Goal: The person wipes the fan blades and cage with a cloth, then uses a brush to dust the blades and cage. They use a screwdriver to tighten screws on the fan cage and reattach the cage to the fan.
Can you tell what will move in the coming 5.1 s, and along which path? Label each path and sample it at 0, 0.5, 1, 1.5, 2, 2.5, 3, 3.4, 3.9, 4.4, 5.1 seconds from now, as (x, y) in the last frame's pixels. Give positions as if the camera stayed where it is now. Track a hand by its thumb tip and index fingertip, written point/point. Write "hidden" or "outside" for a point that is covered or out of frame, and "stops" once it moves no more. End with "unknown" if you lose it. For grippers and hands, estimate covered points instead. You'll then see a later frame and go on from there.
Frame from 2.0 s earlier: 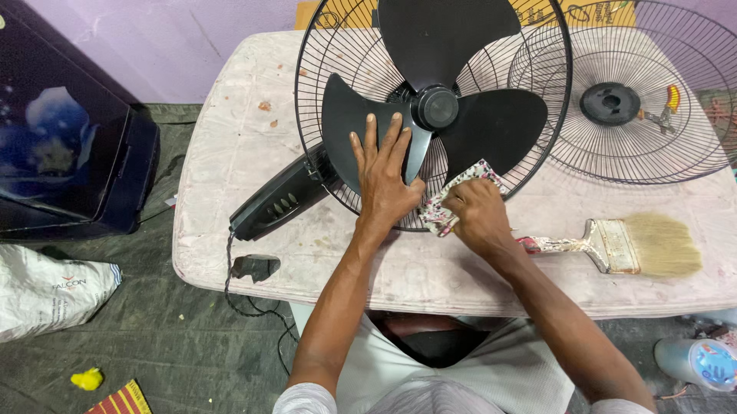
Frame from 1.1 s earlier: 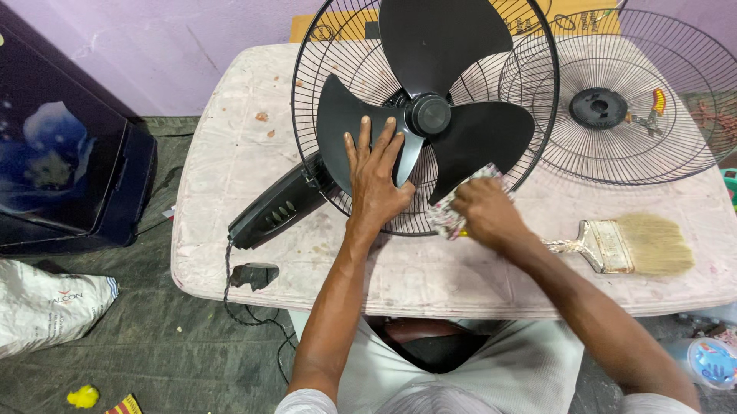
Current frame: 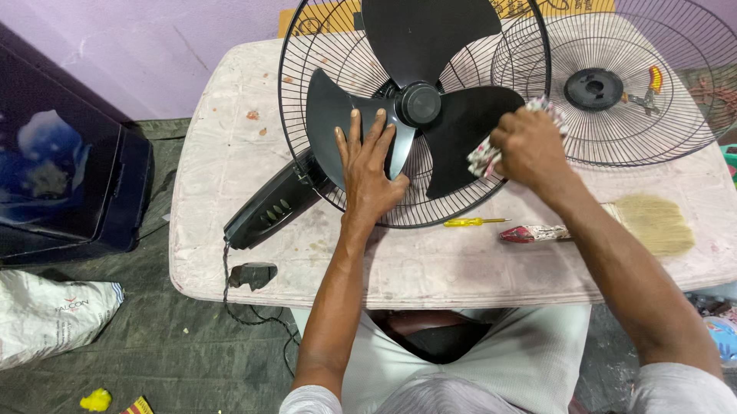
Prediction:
floral patterned cloth: (515, 136) (498, 99) (489, 96) (512, 144) (469, 193) (523, 133) (455, 201) (546, 98) (443, 184) (452, 190) (451, 187)
right hand: (494, 155)/(497, 142) (501, 125)/(487, 109) (479, 113)/(463, 101) (506, 154)/(490, 143) (461, 197)/(451, 185) (502, 146)/(498, 148) (451, 213)/(438, 200) (518, 115)/(525, 119) (435, 190)/(426, 177) (440, 201)/(427, 187) (429, 206)/(425, 200)

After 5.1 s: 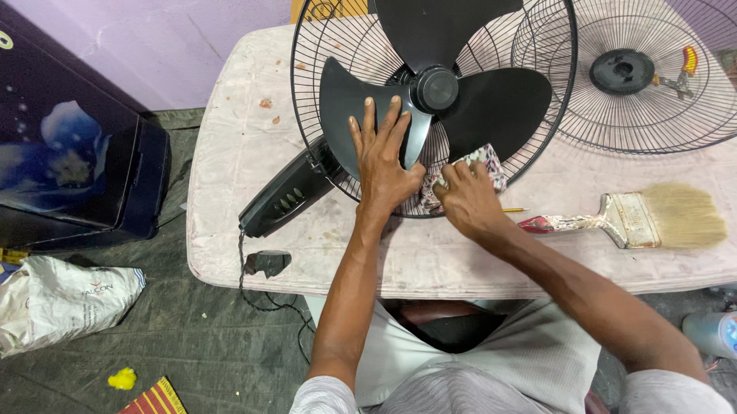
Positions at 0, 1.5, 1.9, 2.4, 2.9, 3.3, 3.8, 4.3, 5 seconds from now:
floral patterned cloth: (466, 176) (484, 122) (469, 166) (468, 178) (561, 178) (528, 204) (459, 188) (426, 194) (450, 198)
left hand: (411, 165)/(409, 117) (411, 164)/(410, 116) (412, 164)/(410, 117) (414, 163)/(412, 117) (417, 188)/(421, 168) (386, 157)/(414, 170) (367, 156)/(422, 171) (359, 156)/(420, 167) (361, 160)/(418, 172)
right hand: (443, 196)/(439, 190) (468, 151)/(455, 145) (455, 188)/(442, 181) (448, 203)/(443, 196) (556, 169)/(552, 171) (528, 204)/(530, 190) (466, 202)/(471, 187) (442, 204)/(429, 189) (453, 202)/(437, 190)

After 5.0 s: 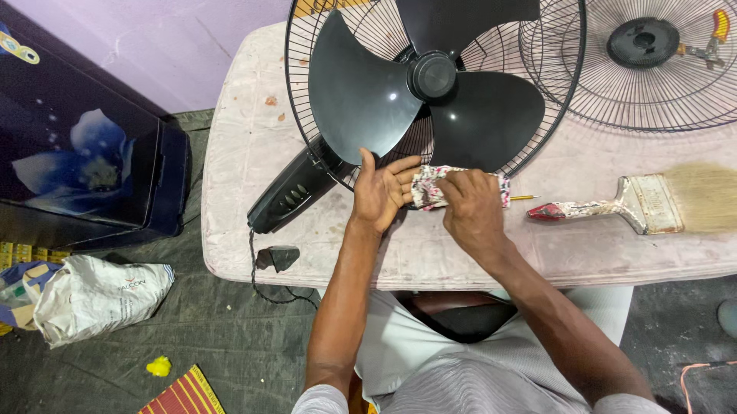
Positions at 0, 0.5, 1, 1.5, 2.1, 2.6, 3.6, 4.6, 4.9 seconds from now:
floral patterned cloth: (451, 187) (451, 186) (447, 188) (446, 185) (433, 187) (494, 174) (444, 171) (439, 176) (438, 177)
right hand: (455, 191)/(438, 180) (453, 196)/(435, 180) (448, 192)/(430, 180) (448, 193)/(431, 177) (433, 194)/(416, 182) (499, 164)/(494, 150) (442, 183)/(447, 175) (442, 175)/(439, 175) (440, 178)/(438, 175)

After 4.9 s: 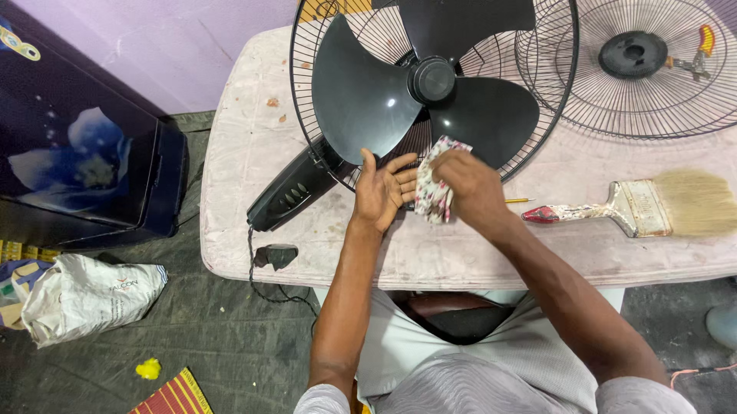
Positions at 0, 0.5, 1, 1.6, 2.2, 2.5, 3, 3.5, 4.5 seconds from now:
floral patterned cloth: (439, 178) (434, 183) (428, 174) (488, 112) (433, 78) (422, 83) (415, 149) (428, 88) (498, 59)
black three-blade fan rotor: (433, 80) (432, 80) (428, 81) (433, 79) (432, 81) (427, 83) (434, 81) (424, 93) (422, 83)
left hand: (360, 151)/(418, 156) (361, 151)/(417, 156) (365, 153)/(414, 157) (386, 151)/(414, 158) (410, 186)/(418, 162) (424, 188)/(425, 165) (426, 189)/(426, 181) (382, 179)/(387, 159) (345, 89)/(331, 69)
right hand: (441, 179)/(439, 176) (441, 177)/(433, 180) (433, 169)/(425, 173) (497, 123)/(490, 115) (439, 90)/(417, 77) (435, 97)/(425, 62) (448, 155)/(424, 134) (436, 91)/(416, 74) (538, 55)/(520, 38)

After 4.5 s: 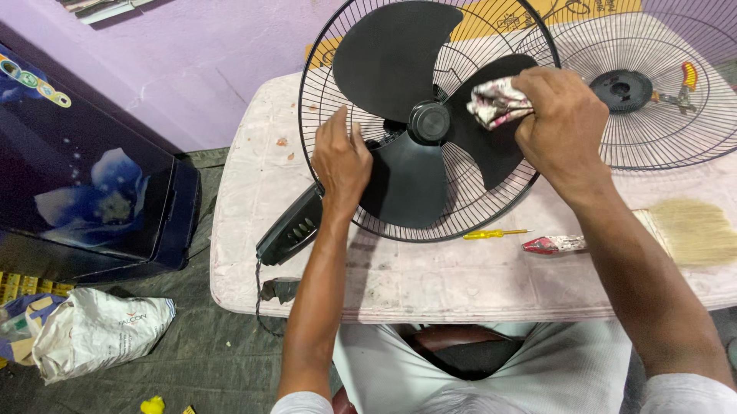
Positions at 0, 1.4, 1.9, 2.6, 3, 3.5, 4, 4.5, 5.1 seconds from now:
floral patterned cloth: (500, 102) (517, 105) (462, 89) (459, 99) (476, 77) (452, 94) (498, 65) (485, 80) (495, 115)
left hand: (358, 128)/(346, 110) (433, 189)/(388, 140) (433, 188)/(388, 140) (433, 188)/(388, 139) (431, 189)/(387, 141) (431, 188)/(386, 141) (447, 178)/(390, 139) (463, 173)/(398, 137) (462, 174)/(400, 138)
right hand: (537, 99)/(520, 85) (516, 116)/(509, 104) (481, 89)/(471, 82) (475, 97)/(469, 94) (491, 87)/(479, 79) (475, 114)/(461, 97) (527, 74)/(515, 64) (499, 96)/(475, 70) (515, 132)/(500, 127)

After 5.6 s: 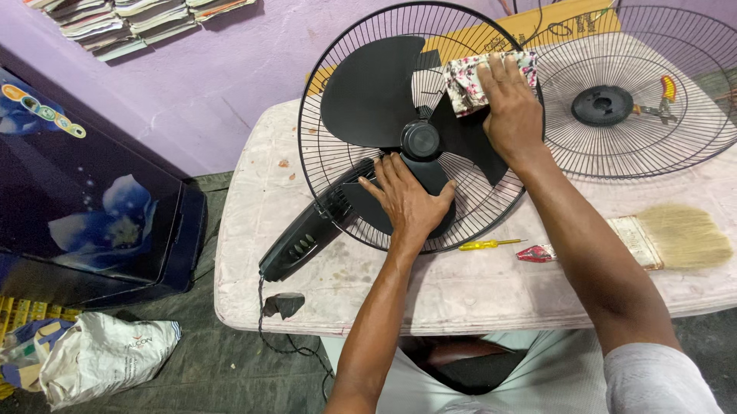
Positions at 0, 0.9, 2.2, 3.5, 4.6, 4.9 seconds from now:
floral patterned cloth: (486, 80) (515, 112) (486, 100) (487, 134) (438, 122) (464, 139)
right hand: (502, 98)/(483, 67) (514, 124)/(513, 119) (510, 107)/(487, 88) (497, 165)/(496, 130) (462, 133)/(433, 122) (480, 161)/(449, 148)

